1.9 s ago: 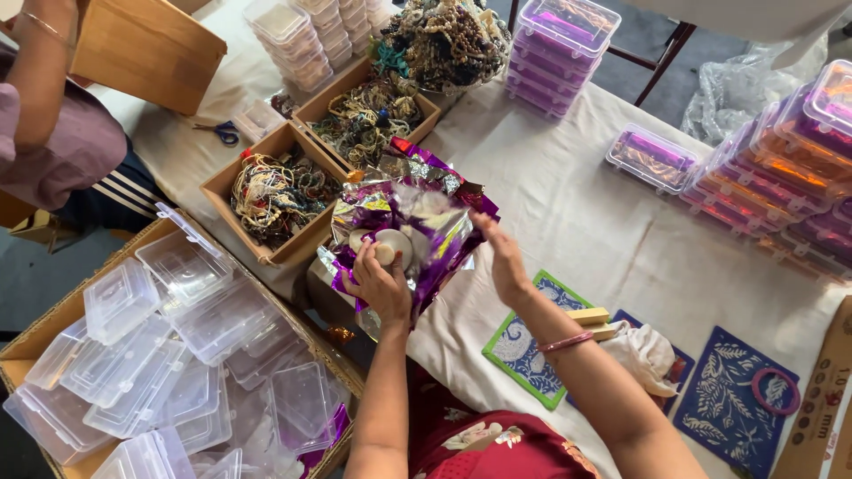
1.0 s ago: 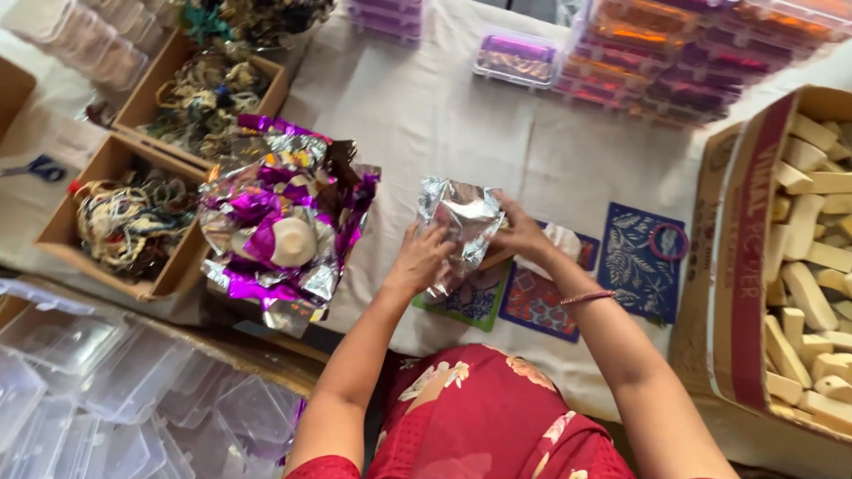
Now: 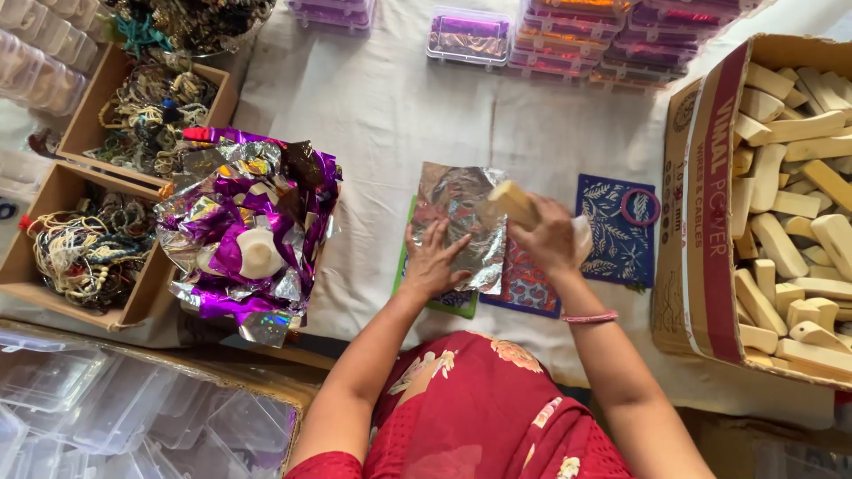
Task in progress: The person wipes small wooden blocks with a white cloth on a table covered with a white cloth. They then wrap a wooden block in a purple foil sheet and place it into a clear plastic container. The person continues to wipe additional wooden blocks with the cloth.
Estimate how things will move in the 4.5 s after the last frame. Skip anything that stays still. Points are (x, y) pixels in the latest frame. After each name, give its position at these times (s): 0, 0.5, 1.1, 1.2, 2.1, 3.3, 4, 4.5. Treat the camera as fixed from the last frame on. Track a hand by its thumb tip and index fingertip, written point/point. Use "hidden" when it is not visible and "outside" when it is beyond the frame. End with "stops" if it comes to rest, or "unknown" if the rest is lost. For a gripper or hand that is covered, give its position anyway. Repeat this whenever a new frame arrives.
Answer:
pair of wooden blocks: (514, 205) (465, 242) (471, 251) (473, 250) hidden hidden hidden hidden
left hand: (469, 276)/(468, 235) (454, 264)/(436, 225) (458, 255)/(454, 247) (461, 257)/(455, 248) (455, 233)/(451, 225) (462, 251)/(459, 235) (463, 255)/(460, 231) (465, 253)/(456, 217)
right hand: (510, 225)/(527, 193) (473, 256)/(471, 225) (488, 280)/(493, 269) (490, 272)/(493, 264) (495, 223)/(500, 213) (474, 253)/(465, 232) (477, 253)/(473, 231) (473, 237)/(469, 226)

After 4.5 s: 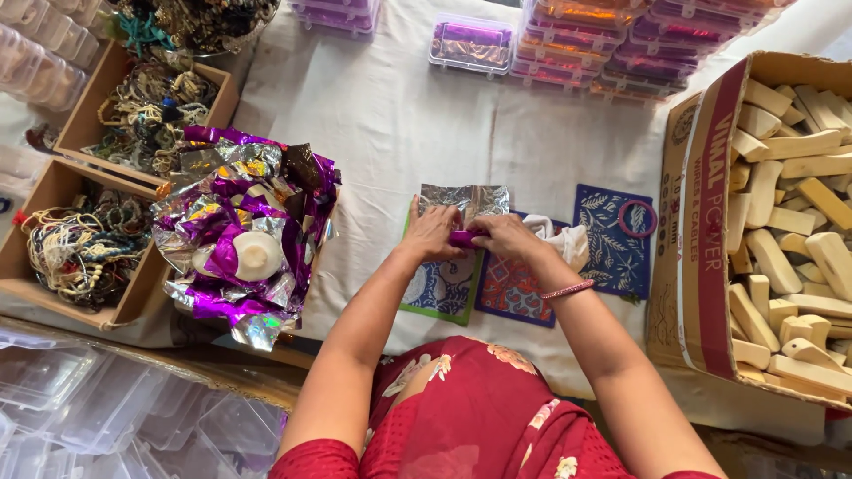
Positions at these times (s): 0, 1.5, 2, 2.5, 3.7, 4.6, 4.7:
purple foil sheet: (463, 217) (464, 230) (470, 234) (462, 231) (461, 232) (467, 236) (467, 243)
left hand: (464, 257)/(456, 221) (454, 225)/(454, 219) (445, 222)/(453, 180) (448, 228)/(453, 221) (444, 250)/(451, 233) (450, 238)/(459, 223) (458, 242)/(462, 228)
right hand: (473, 241)/(469, 230) (470, 228)/(474, 214) (471, 229)/(472, 219) (471, 223)/(470, 217) (475, 245)/(469, 224) (479, 244)/(480, 243) (474, 254)/(468, 230)

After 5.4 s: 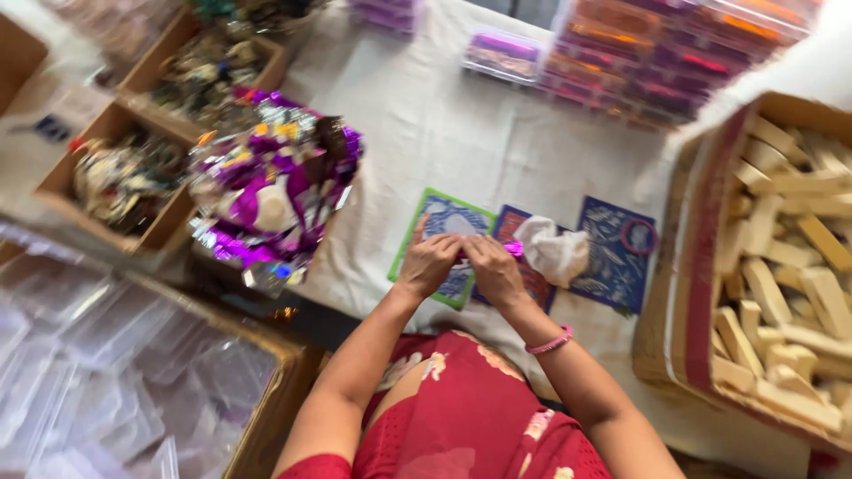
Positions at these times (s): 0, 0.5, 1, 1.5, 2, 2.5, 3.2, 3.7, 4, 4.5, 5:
purple foil sheet: (473, 247) (481, 251) (501, 241) (493, 241) (484, 250) (471, 255) (483, 262) (504, 248) (534, 217) (496, 235) (483, 218)
clear plastic container: hidden hidden outside outside (196, 383) (196, 383) (164, 375) (364, 235) (463, 213) (468, 242) (495, 241)
left hand: (458, 255)/(458, 242) (367, 251)/(363, 237) outside (121, 476)/outside outside (188, 410)/(134, 470) (216, 344)/(114, 365) (372, 258)/(344, 162) (450, 194)/(454, 163) (463, 252)/(448, 203) (463, 280)/(452, 263)
right hand: (474, 259)/(463, 239) (485, 251)/(485, 238) (508, 243)/(506, 237) (501, 242)/(499, 238) (495, 252)/(492, 248) (482, 256)/(478, 251) (494, 263)/(491, 255) (516, 252)/(511, 244) (541, 229)/(541, 210) (498, 236)/(498, 226) (493, 236)/(499, 217)

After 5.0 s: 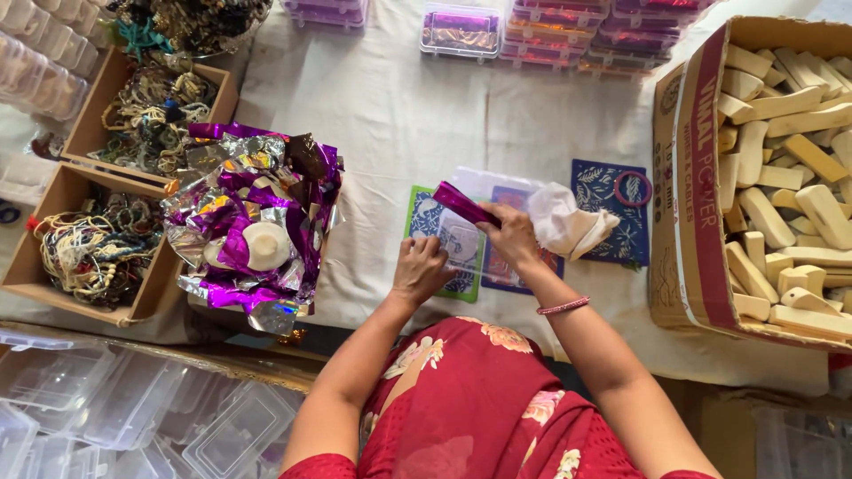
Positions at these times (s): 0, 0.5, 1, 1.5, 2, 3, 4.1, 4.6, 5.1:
purple foil sheet: (466, 206) (479, 223) (478, 221) (476, 219) (474, 220) (477, 229) stops
left hand: (458, 273)/(443, 258) (461, 230)/(462, 223) (460, 222)/(463, 215) (463, 226)/(460, 220) (451, 224)/(453, 216) (457, 238)/(461, 225) (471, 243)/(459, 238) (468, 245)/(457, 232) (447, 285)/(435, 282)
right hand: (479, 223)/(481, 203) (490, 231)/(480, 218) (486, 227)/(482, 214) (484, 225)/(485, 214) (492, 227)/(486, 214) (499, 237)/(490, 222) (492, 243)/(500, 223) (488, 232)/(495, 210) (501, 289)/(498, 261)

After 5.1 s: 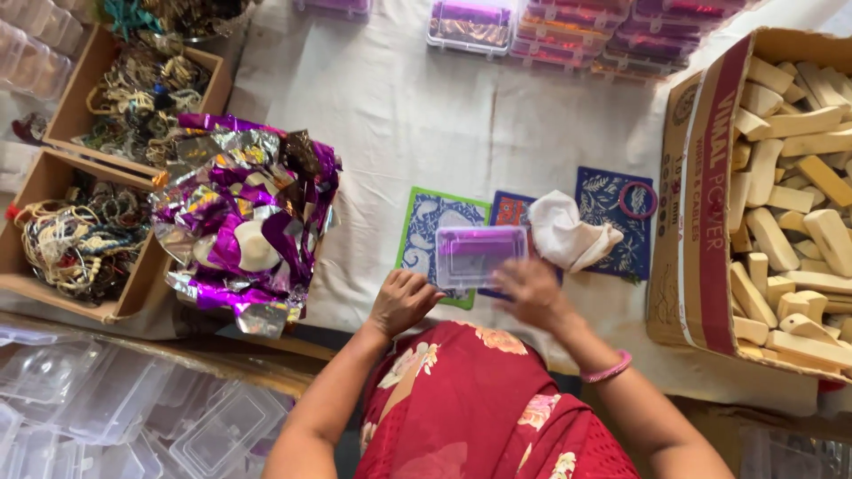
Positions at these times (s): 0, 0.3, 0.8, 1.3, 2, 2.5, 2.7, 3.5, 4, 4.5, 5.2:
purple foil sheet: (481, 246) (478, 198) (498, 98) (500, 108) stops
clear plastic container: (482, 257) (476, 204) (497, 102) (499, 114) stops
white wiping cloth: (571, 232) (571, 232) (571, 232) (571, 232) (571, 232) (571, 232) (571, 232) (462, 244) (444, 235) (462, 268) (481, 229)
small wooden block: hidden hidden hidden hidden hidden (801, 260) (590, 220) hidden hidden hidden hidden
small wooden block: hidden hidden hidden hidden hidden (830, 279) (620, 229) hidden hidden hidden hidden
left hand: (442, 296)/(430, 293) (438, 273)/(427, 244) (432, 280)/(424, 257) (430, 281)/(425, 258) (421, 280)/(416, 258) (427, 286)/(426, 266) (471, 264)/(472, 250) (457, 227)/(467, 216) (470, 226)/(483, 222) (471, 236)/(483, 225) (471, 231)/(483, 239)
right hand: (497, 304)/(496, 275) (495, 240)/(490, 223) (502, 156)/(506, 129) (747, 255)/(776, 245) (690, 293)/(722, 278) (770, 257)/(824, 259) (585, 231)/(608, 218) (478, 239)/(478, 224) (443, 246)/(449, 233) (491, 240)/(486, 235) (480, 233)/(486, 218)

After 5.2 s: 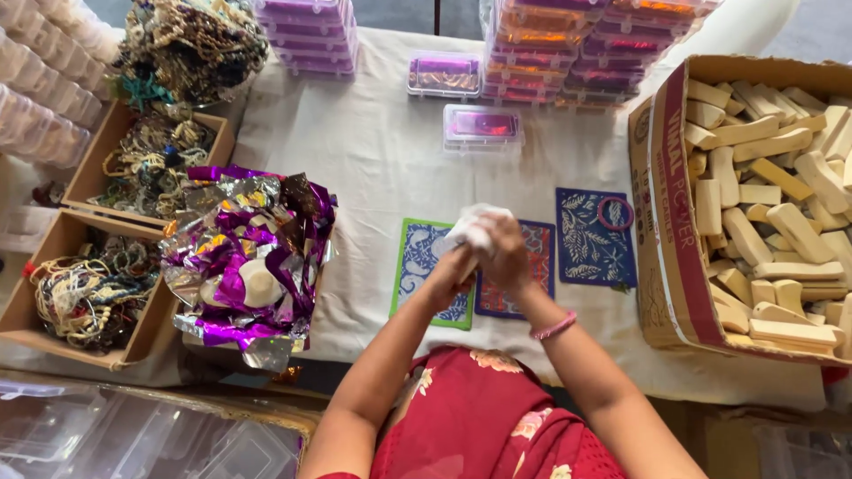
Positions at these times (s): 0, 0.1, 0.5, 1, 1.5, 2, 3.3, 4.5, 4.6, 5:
white wiping cloth: (475, 229) (502, 206) (468, 231) (454, 245) (459, 246) (471, 239) (504, 225) (476, 238) (477, 242) (497, 240)
small wooden block: hidden (482, 241) hidden hidden hidden hidden (442, 255) (442, 255) (442, 255) (453, 244)
small wooden block: hidden hidden hidden hidden hidden hidden (498, 278) hidden hidden (471, 252)
left hand: (468, 239)/(480, 247) (475, 241)/(485, 249) (458, 240)/(480, 239) (463, 242)/(474, 238) (460, 238)/(477, 240) (463, 243)/(479, 250) (502, 256)/(512, 267) (477, 243)/(490, 239) (473, 245)/(487, 243) (450, 256)/(450, 230)
right hand: (475, 238)/(480, 223) (500, 209)/(500, 207) (453, 238)/(460, 227) (455, 239)/(462, 228) (465, 247)/(470, 225) (470, 247)/(474, 230) (520, 219)/(524, 206) (481, 252)/(496, 224) (473, 257)/(484, 230) (508, 243)/(499, 220)

